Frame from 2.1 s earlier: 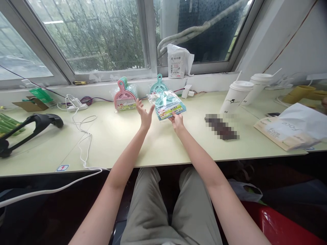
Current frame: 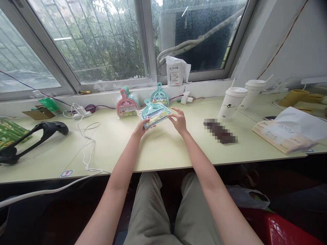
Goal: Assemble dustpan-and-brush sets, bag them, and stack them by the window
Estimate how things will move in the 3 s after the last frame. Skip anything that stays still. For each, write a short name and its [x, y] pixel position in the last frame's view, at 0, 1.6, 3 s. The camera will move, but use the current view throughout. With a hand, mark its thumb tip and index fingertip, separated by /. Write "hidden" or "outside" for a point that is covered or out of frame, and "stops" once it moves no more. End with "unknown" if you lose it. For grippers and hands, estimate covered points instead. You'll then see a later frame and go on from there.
bagged teal dustpan-and-brush set: [155, 114] [171, 113] [158, 102]
left hand: [150, 119]/[150, 118] [164, 127]/[163, 118] [150, 111]/[151, 108]
right hand: [169, 118]/[167, 116] [180, 116]/[182, 113] [166, 109]/[168, 104]

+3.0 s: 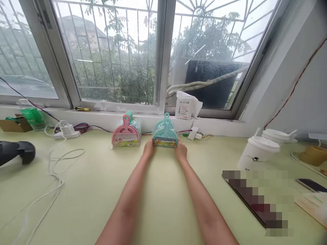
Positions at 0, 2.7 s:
bagged teal dustpan-and-brush set: [166, 135] [166, 128]
bagged pink dustpan-and-brush set: [126, 135] [116, 164]
left hand: [154, 143]/[156, 139] [115, 157]/[104, 155]
right hand: [174, 143]/[176, 138] [229, 178]/[241, 171]

